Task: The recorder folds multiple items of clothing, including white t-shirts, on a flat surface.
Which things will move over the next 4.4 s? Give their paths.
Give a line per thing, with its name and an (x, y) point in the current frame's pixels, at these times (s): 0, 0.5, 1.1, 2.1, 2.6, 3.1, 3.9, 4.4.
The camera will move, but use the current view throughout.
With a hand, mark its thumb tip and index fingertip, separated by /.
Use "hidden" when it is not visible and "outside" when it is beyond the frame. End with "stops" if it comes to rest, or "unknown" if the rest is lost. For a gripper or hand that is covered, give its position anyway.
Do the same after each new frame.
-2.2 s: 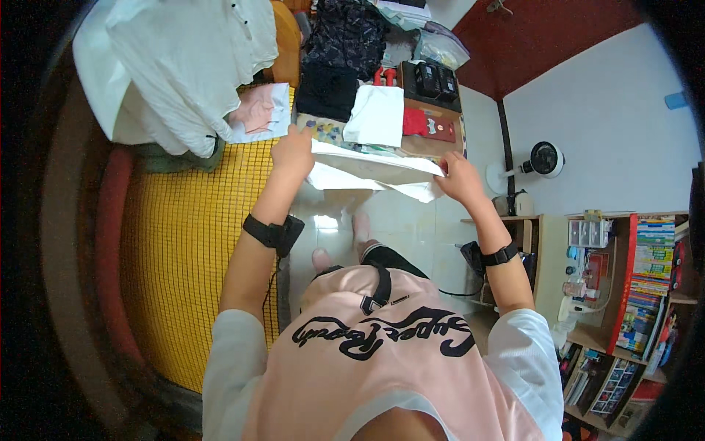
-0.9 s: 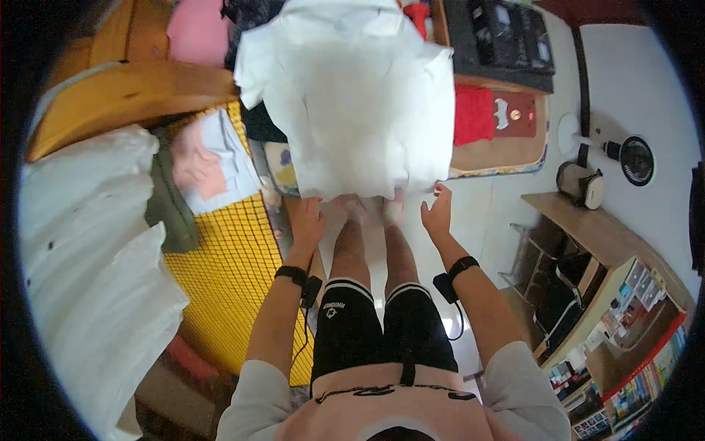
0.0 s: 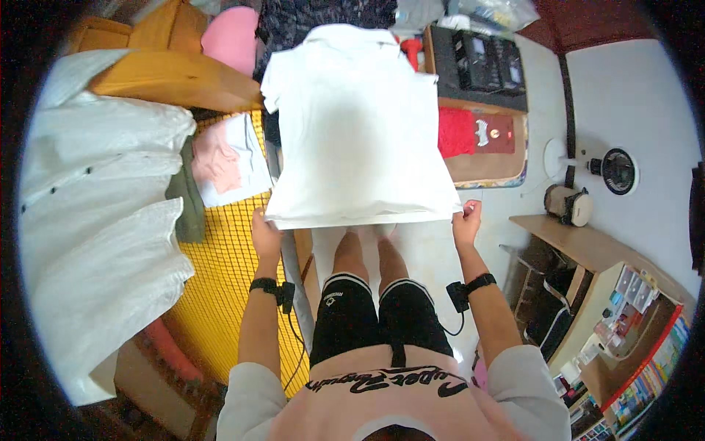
white polo shirt: (355, 130) (348, 135) outside (391, 36) (379, 135) (358, 160) (365, 119) (362, 123)
left hand: (269, 222)/(264, 210) (250, 211)/(251, 198) unknown
right hand: (456, 208)/(462, 205) (453, 209)/(451, 201) (619, 34)/(629, 38) (641, 64)/(636, 45) (571, 184)/(574, 168) (454, 235)/(448, 230) (458, 114)/(464, 113) (444, 108)/(443, 107)

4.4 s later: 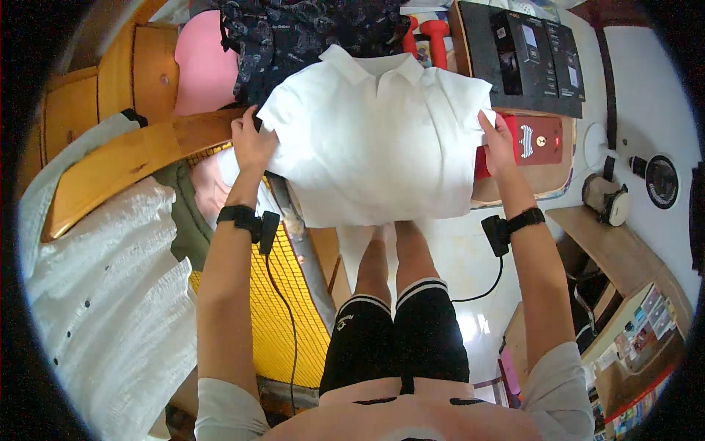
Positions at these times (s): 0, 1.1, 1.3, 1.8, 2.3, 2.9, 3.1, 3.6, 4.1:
white polo shirt: (377, 141) (375, 143) (378, 144) (384, 146) (383, 144) (371, 147) (388, 153) (377, 171) (382, 172)
left hand: (266, 128)/(251, 107) (243, 145)/(239, 146) (252, 132)/(244, 130) (317, 159)/(311, 146) (316, 195)/(300, 186) (312, 246)/(305, 241) (320, 243)/(316, 239) (296, 253)/(300, 255) (260, 221)/(270, 212)
right hand: (481, 114)/(479, 110) (502, 131)/(501, 125) (501, 124)/(503, 118) (448, 141)/(460, 130) (465, 184)/(471, 179) (438, 220)/(453, 206) (448, 231)/(460, 224) (459, 247)/(451, 249) (494, 221)/(489, 208)

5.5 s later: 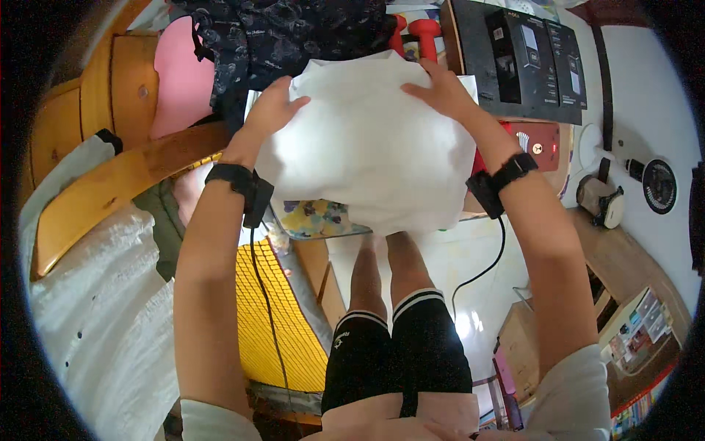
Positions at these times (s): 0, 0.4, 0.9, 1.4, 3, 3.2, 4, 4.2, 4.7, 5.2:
white polo shirt: (366, 135) (346, 128) (365, 130) (372, 152) (371, 154) (362, 160) (319, 145) (325, 145) (326, 176) (415, 216)
left hand: (310, 97)/(289, 75) (284, 108)/(262, 97) (268, 190)/(279, 181) (323, 211)/(325, 181) (420, 211)/(427, 204) (405, 236)/(400, 217) (267, 140)/(251, 136) (306, 136)/(280, 125) (309, 183)/(302, 182) (386, 176)/(382, 168)
right hand: (402, 90)/(412, 66) (443, 89)/(451, 67) (445, 208)/(440, 203) (460, 213)/(455, 206) (441, 127)/(453, 115) (418, 121)/(440, 94) (361, 121)/(392, 107) (351, 135)/(375, 129) (343, 207)/(348, 184) (454, 192)/(461, 171)

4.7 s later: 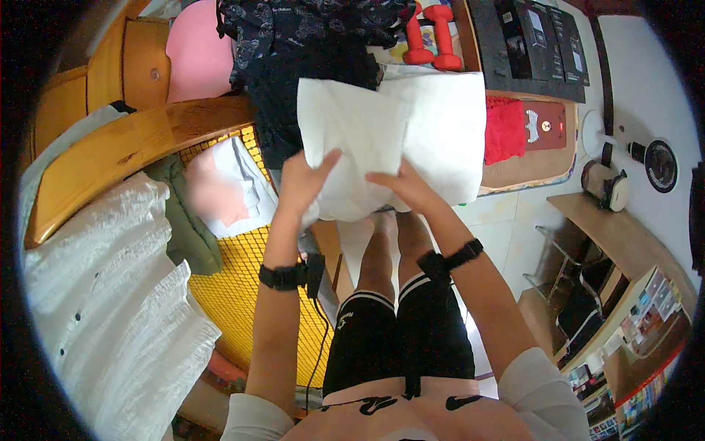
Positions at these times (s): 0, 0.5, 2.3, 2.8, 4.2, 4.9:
white polo shirt: (350, 149) (441, 188) (433, 142) (429, 135) (428, 133) (464, 214)
stack of folded white clothes: (438, 132) (438, 132) (438, 132) hidden hidden (468, 142)
left hand: (335, 153)/(325, 156) (409, 147)/(402, 143) (451, 167)/(456, 137) (429, 142)/(434, 114) (443, 148)/(440, 107) (496, 239)/(497, 204)
right hand: (369, 177)/(371, 158) (475, 160)/(478, 144) (485, 163)/(475, 163) (480, 149)/(451, 151) (469, 143)/(448, 145) (495, 186)/(474, 183)

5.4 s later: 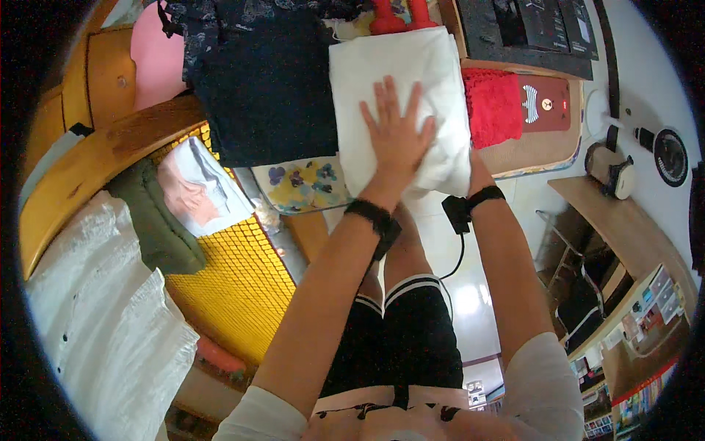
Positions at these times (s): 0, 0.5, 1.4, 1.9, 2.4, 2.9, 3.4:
stack of folded white clothes: (423, 79) (395, 41) (410, 194) (408, 194) (405, 196) (405, 196) hidden
stack of folded black clothes: (268, 97) (268, 97) (278, 94) (292, 134) (281, 143) stops
left hand: (433, 120)/(420, 84) (435, 125)/(424, 90) (283, 119)/(292, 119) (301, 174)/(301, 175) (333, 192)/(327, 181) (271, 148)/(257, 124) (332, 198)/(329, 166)
right hand: (463, 118)/(436, 120) (453, 166)/(472, 144) (443, 157)/(472, 133) (444, 155)/(470, 132) (467, 153)/(481, 129) (424, 121)/(433, 92) (448, 180)/(456, 156)

